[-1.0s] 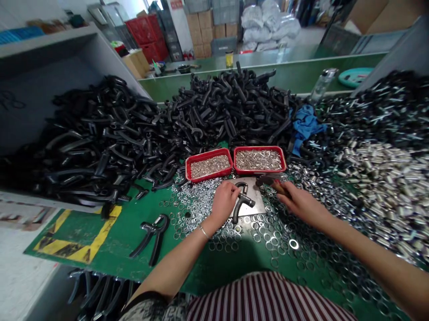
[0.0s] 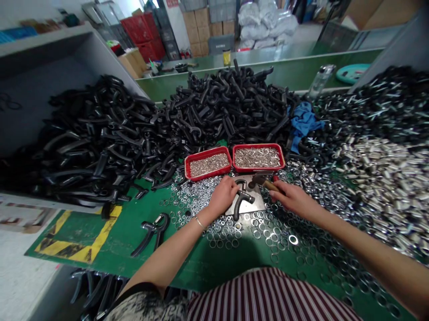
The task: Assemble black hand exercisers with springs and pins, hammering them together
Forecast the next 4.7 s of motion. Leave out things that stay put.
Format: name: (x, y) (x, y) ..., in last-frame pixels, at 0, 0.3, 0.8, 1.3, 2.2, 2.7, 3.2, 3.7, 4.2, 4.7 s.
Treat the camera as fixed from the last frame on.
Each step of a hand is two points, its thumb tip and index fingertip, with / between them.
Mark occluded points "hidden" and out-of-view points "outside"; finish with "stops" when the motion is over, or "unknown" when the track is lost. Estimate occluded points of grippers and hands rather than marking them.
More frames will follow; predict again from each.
wooden-handled claw hammer: (275, 188) (275, 190) (258, 191) (330, 204) (338, 202) stops
red-handled screwdriver: (276, 179) (276, 179) (276, 179) (276, 179) (265, 169) (252, 173) (245, 181) (253, 174) (253, 176) (254, 169)
left hand: (240, 187)/(237, 191) (243, 190)/(240, 190) (244, 198)/(230, 175) (237, 188)/(232, 176) (241, 198)/(238, 186) stops
right hand: (271, 192)/(271, 195) (271, 194)/(271, 196) (255, 194)/(255, 194) (302, 181)/(301, 182) (261, 169)/(261, 170) (247, 174)/(250, 175) (238, 182)/(244, 181) (251, 172)/(253, 174) (247, 178)/(250, 179) (254, 163)/(249, 171)

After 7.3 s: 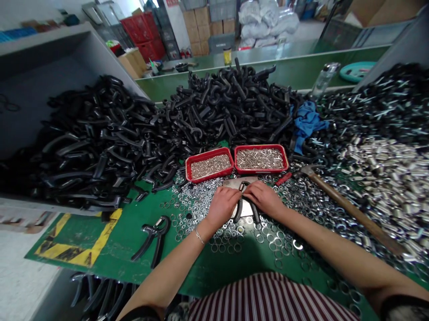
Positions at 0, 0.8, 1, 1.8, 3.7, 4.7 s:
wooden-handled claw hammer: (349, 207) (349, 207) (349, 207) (305, 199) (305, 203) (270, 180)
left hand: (240, 200)/(244, 195) (242, 195)/(240, 195) (242, 198)/(242, 197) (205, 164)/(205, 165) unknown
right hand: (245, 195)/(245, 195) (253, 200)/(245, 197) (286, 194)/(279, 187) (296, 201)/(298, 200) (283, 202)/(275, 202) (262, 183)/(267, 191)

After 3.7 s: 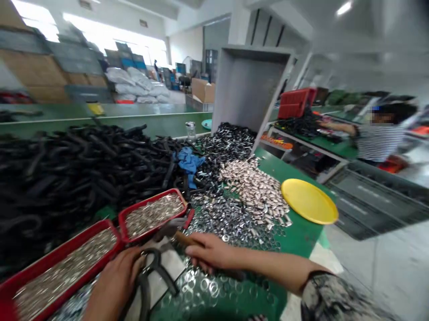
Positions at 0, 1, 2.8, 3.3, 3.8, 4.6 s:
wooden-handled claw hammer: (194, 247) (170, 234) (206, 260) stops
black hand exerciser: hidden (159, 264) outside stops
black exerciser lever handle: hidden hidden outside outside outside (111, 292)
right hand: (188, 251)/(186, 250) (164, 239)/(177, 242) unknown

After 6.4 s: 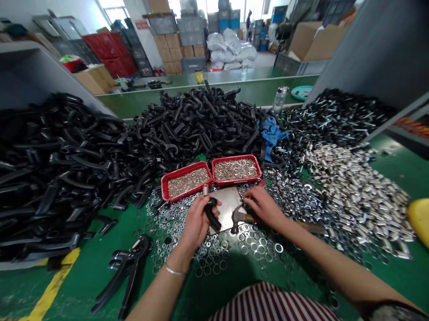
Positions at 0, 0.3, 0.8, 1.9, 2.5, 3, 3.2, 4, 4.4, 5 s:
black exerciser lever handle: (212, 214) (216, 211) (218, 201) (200, 203) (223, 209) (217, 211) (211, 210) (222, 208) (217, 203) (215, 213)
metal spring: (206, 191) (206, 191) (209, 193) (186, 191) (210, 191) (204, 193) (198, 195) (213, 193) (210, 192) (207, 202)
left hand: (210, 197)/(211, 199) (214, 191)/(214, 194) (216, 190)/(218, 192) (195, 186)/(200, 190) (218, 190)/(220, 194) (213, 190)/(215, 194) (208, 191)/(210, 195) (220, 192)/(223, 197) (217, 192)/(218, 195) (214, 201)/(216, 204)
right hand: (244, 199)/(243, 199) (271, 193)/(269, 195) (221, 195)/(222, 194) (216, 223)/(208, 219) (298, 177)/(301, 176) (309, 177)/(304, 174) (308, 174)/(303, 170) (234, 208)/(230, 204) (223, 201)/(228, 213) (221, 212)/(222, 229)

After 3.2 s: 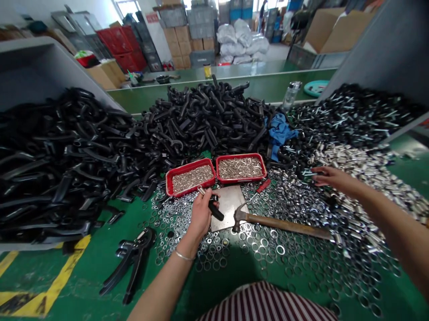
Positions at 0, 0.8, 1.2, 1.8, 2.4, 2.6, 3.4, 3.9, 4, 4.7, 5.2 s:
wooden-handled claw hammer: (280, 225) (280, 225) (280, 225) (280, 225) (280, 225) (280, 225) (280, 225) (280, 226) (282, 227) (305, 217) (285, 227)
black exerciser lever handle: (214, 208) (225, 206) (221, 201) (218, 210) (219, 205) (218, 204) (220, 209) (221, 209) (221, 209) (223, 208) (227, 208)
metal spring: (202, 192) (216, 191) (214, 190) (210, 200) (211, 195) (210, 194) (208, 199) (233, 198) stops
left hand: (212, 189)/(213, 192) (223, 191)/(226, 195) (221, 191)/(222, 193) (217, 199)/(219, 202) (216, 195)/(216, 198) (215, 193)/(218, 195) (215, 199)/(217, 201) (236, 203)/(232, 203) (240, 197)/(236, 195) (231, 166)/(234, 167) (226, 195)/(223, 199)
right hand: (318, 176)/(313, 171) (237, 207)/(233, 202) (226, 200)/(230, 211) (223, 210)/(223, 227) (221, 202)/(221, 216) (221, 202)/(224, 214) (222, 211)/(228, 218) (263, 224)/(264, 222) (267, 225)/(267, 223) (290, 206)/(293, 205) (271, 211)/(272, 216)

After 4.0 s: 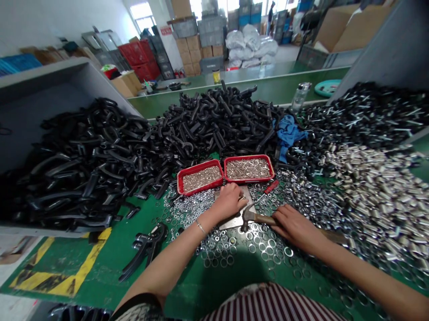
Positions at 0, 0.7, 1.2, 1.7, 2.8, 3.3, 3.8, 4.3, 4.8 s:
wooden-handled claw hammer: (290, 226) (312, 218) (293, 226) (277, 211) (287, 220) stops
black exerciser lever handle: (229, 207) (230, 207) (234, 207) (235, 209) (250, 205) (241, 204) (246, 215) (247, 217) (248, 235)
black hooked exerciser handle: hidden hidden hidden hidden hidden (192, 138) (230, 210) (231, 209) (234, 221)
metal spring: (240, 197) (241, 200) (242, 200) (241, 200) (261, 201) (252, 189) hidden hidden hidden
left hand: (247, 196)/(243, 195) (238, 166)/(241, 168) (233, 194)/(231, 198) (242, 206)/(234, 194) (191, 151)/(193, 142) (195, 143)/(192, 138) (232, 189)/(233, 194) (234, 192)/(236, 192) (240, 210)/(239, 210)
right hand: (274, 225)/(275, 223) (298, 206)/(302, 205) (278, 210)/(280, 215) (267, 209)/(270, 215) (258, 204)/(254, 197) (248, 188)/(246, 193) (243, 192)/(248, 198) (242, 193)/(247, 201) (241, 211)/(241, 216)

